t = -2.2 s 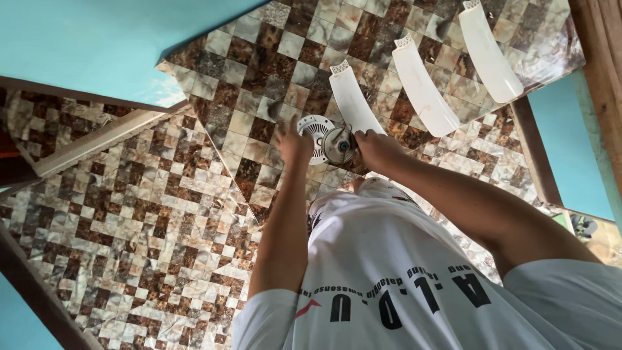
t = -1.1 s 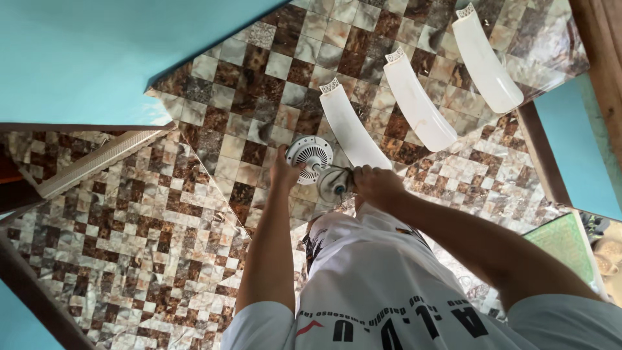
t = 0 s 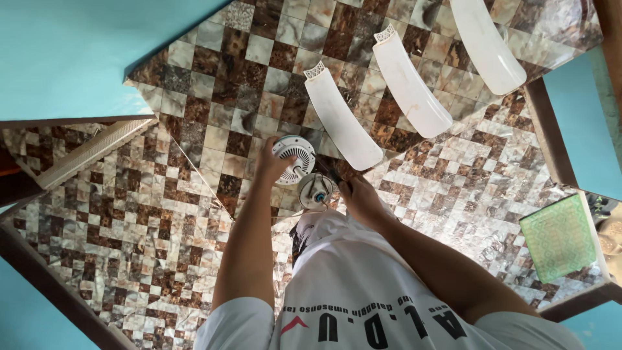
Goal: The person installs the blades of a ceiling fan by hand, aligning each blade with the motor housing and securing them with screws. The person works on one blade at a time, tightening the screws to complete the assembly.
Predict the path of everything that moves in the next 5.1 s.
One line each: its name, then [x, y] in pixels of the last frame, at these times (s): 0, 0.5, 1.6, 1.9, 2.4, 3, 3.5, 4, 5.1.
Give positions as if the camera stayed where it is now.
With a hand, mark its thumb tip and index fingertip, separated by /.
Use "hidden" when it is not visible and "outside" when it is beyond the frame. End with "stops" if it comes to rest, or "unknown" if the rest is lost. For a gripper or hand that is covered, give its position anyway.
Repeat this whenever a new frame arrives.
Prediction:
white fan motor with downrod: [299, 168] [305, 171] [310, 173] [306, 171] [307, 172] [308, 171] [306, 171] [309, 168] [310, 174]
black-handled screwdriver: [332, 172] [339, 180] [338, 177] [345, 183] [340, 178] [338, 169] [337, 171] [345, 179] [339, 177]
left hand: [297, 162]/[280, 140] [299, 163]/[280, 140] [306, 167]/[293, 142] [303, 164]/[290, 138] [302, 165]/[289, 140] [302, 164]/[289, 139] [302, 164]/[289, 140] [306, 162]/[292, 139] [305, 167]/[295, 143]
right hand: [340, 182]/[345, 183] [345, 183]/[344, 187] [352, 183]/[349, 193] [353, 183]/[356, 192] [353, 179]/[351, 191] [346, 175]/[347, 183] [347, 176]/[350, 184] [354, 178]/[356, 187] [349, 183]/[352, 190]

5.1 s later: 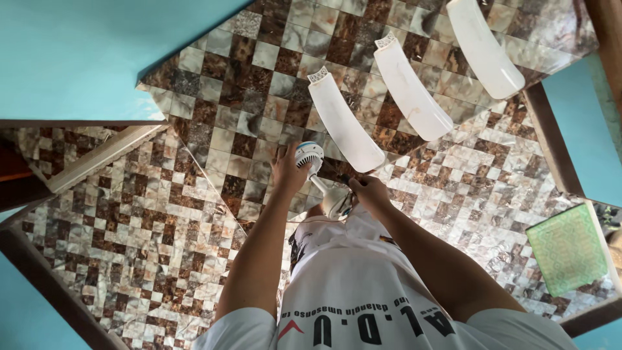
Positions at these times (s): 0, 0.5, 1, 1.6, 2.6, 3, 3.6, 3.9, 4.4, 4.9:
white fan motor with downrod: [314, 173] [313, 172] [316, 175] [319, 174] [298, 166] [286, 157] [295, 155] [299, 155] [305, 155] [306, 158]
black-handled screwdriver: [342, 176] [346, 177] [348, 179] [349, 175] [343, 171] [335, 179] [333, 181] [330, 178] [325, 172] [343, 170]
left hand: [309, 165]/[299, 141] [307, 167]/[294, 143] [311, 167]/[298, 141] [314, 166]/[301, 139] [288, 160]/[268, 144] [273, 150]/[271, 149] [288, 156]/[268, 153] [290, 156]/[271, 153] [294, 155]/[275, 153] [292, 156]/[277, 153]
right hand: [352, 182]/[355, 189] [353, 181]/[353, 187] [356, 174]/[355, 182] [354, 179]/[358, 183] [351, 172]/[350, 184] [342, 188]/[346, 179] [339, 189]/[344, 182] [340, 188]/[341, 179] [336, 187]/[336, 181] [343, 176]/[355, 168]

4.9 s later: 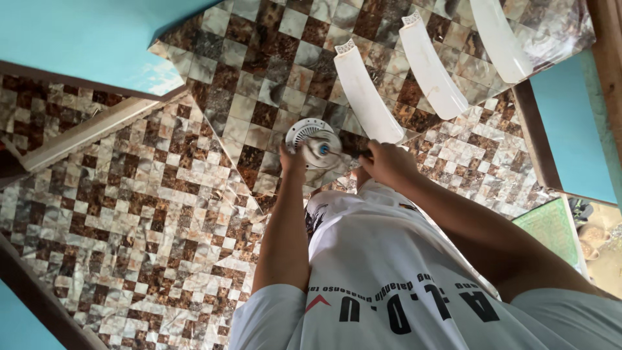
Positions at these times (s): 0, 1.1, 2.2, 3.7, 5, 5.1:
white fan motor with downrod: [315, 144] [306, 152] [323, 155] [327, 157] stops
black-handled screwdriver: [360, 155] [331, 147] [356, 135] [351, 146] [353, 146] [356, 148]
left hand: [302, 141]/[285, 137] [275, 143]/[279, 150] [309, 141]/[296, 125] [318, 146]/[306, 125] [322, 147]/[314, 126] [323, 148]/[313, 126]
right hand: [360, 160]/[372, 153] [349, 157]/[350, 155] [361, 144]/[371, 140] [358, 151]/[363, 161] [358, 149]/[363, 157] [364, 145]/[365, 154]

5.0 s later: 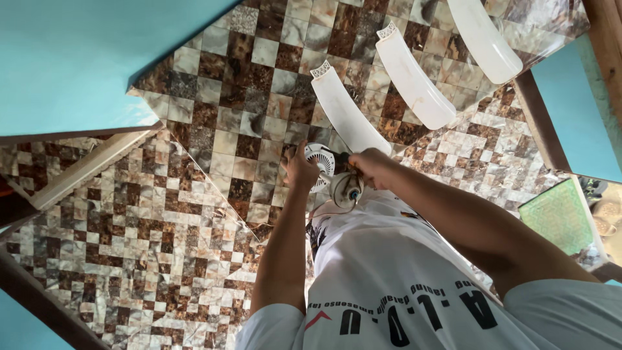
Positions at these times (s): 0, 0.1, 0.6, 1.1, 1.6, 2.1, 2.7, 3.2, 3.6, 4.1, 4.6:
white fan motor with downrod: [326, 172] [326, 172] [326, 172] [326, 171] [327, 173] [328, 172] [328, 169] [327, 170] [326, 170] [328, 170] [297, 158]
left hand: [316, 161]/[306, 140] [316, 161]/[305, 141] [316, 162]/[302, 141] [318, 161]/[305, 141] [320, 163]/[306, 142] [320, 163]/[306, 141] [320, 163]/[307, 142] [319, 164]/[308, 142] [316, 162]/[306, 142] [317, 162]/[307, 141] [260, 182]/[245, 175]
right hand: [350, 159]/[357, 167] [356, 154]/[358, 164] [355, 154]/[363, 168] [353, 162]/[361, 168] [354, 162]/[365, 163] [357, 161]/[365, 158] [352, 156]/[361, 156] [356, 160]/[365, 155] [355, 163]/[364, 156] [352, 162]/[363, 160] [358, 156]/[365, 161]

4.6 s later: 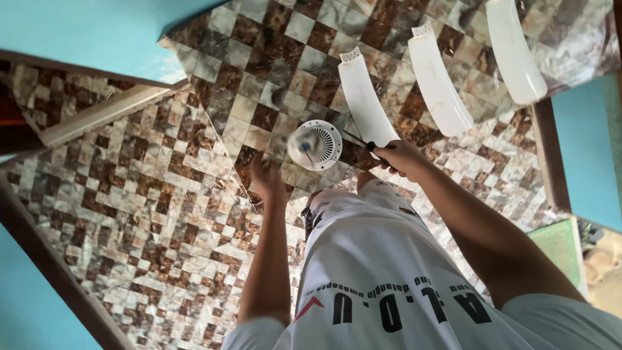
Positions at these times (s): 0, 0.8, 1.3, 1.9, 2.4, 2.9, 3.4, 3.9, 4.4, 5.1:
white fan motor with downrod: [314, 145] [342, 162] [332, 160] [333, 161] [337, 159] [339, 157] [337, 161] [356, 153] stops
black-handled screwdriver: [366, 145] [375, 150] [375, 161] [357, 159] [364, 158] [369, 153] [377, 160] [439, 165] [533, 81] [573, 49]
left hand: [273, 163]/[259, 153] [333, 176]/[321, 149] [335, 172]/[320, 144] [333, 171]/[320, 145] [341, 168]/[324, 142] [345, 170]/[322, 146] [346, 174]/[329, 149] [369, 176]/[356, 159] [483, 101]/[476, 88] [549, 8]/outside
right hand: [376, 152]/[382, 159] [380, 160]/[386, 147] [386, 172]/[386, 161] [373, 176]/[367, 164] [375, 183]/[374, 155] [372, 158]/[387, 148] [383, 170]/[397, 165] [426, 167]/[424, 163] [521, 91]/[518, 93] [570, 56]/[577, 48]

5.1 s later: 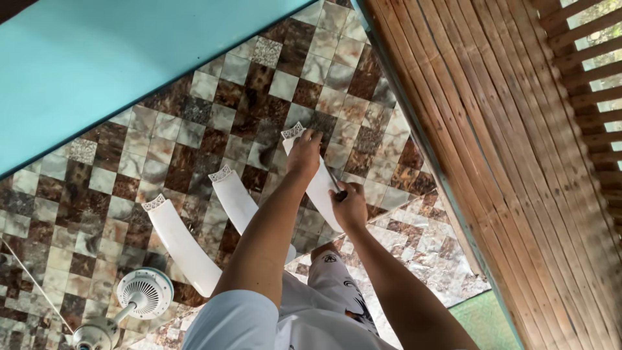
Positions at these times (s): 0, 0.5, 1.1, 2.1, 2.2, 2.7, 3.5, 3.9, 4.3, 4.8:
white fan motor with downrod: [132, 304] [132, 304] [132, 304] [157, 283] [155, 282] [208, 219] [312, 158] [303, 166] [303, 173] [303, 173]
black-handled screwdriver: [335, 186] [336, 190] [326, 188] [300, 237] [313, 244] [381, 200] [395, 191] [395, 187] stops
white curved fan blade: [319, 183] [319, 183] [318, 178] [293, 213] [305, 219] [369, 181] [381, 190] [384, 192] [382, 187] [387, 187]
left hand: [316, 149]/[319, 135] [316, 149]/[317, 144] [278, 214]/[273, 219] [175, 268]/[175, 265] [173, 266]/[173, 261] [226, 206]/[223, 196] [322, 166]/[319, 160] [307, 177]/[299, 170] [307, 188]/[302, 192] [307, 193]/[303, 189]
right hand: [332, 193]/[340, 184] [328, 196]/[341, 185] [320, 208]/[339, 185] [289, 261]/[307, 235] [301, 265]/[321, 241] [370, 223]/[390, 200] [394, 204]/[404, 185] [395, 199]/[403, 179] [393, 194]/[401, 176] [398, 194]/[406, 177]

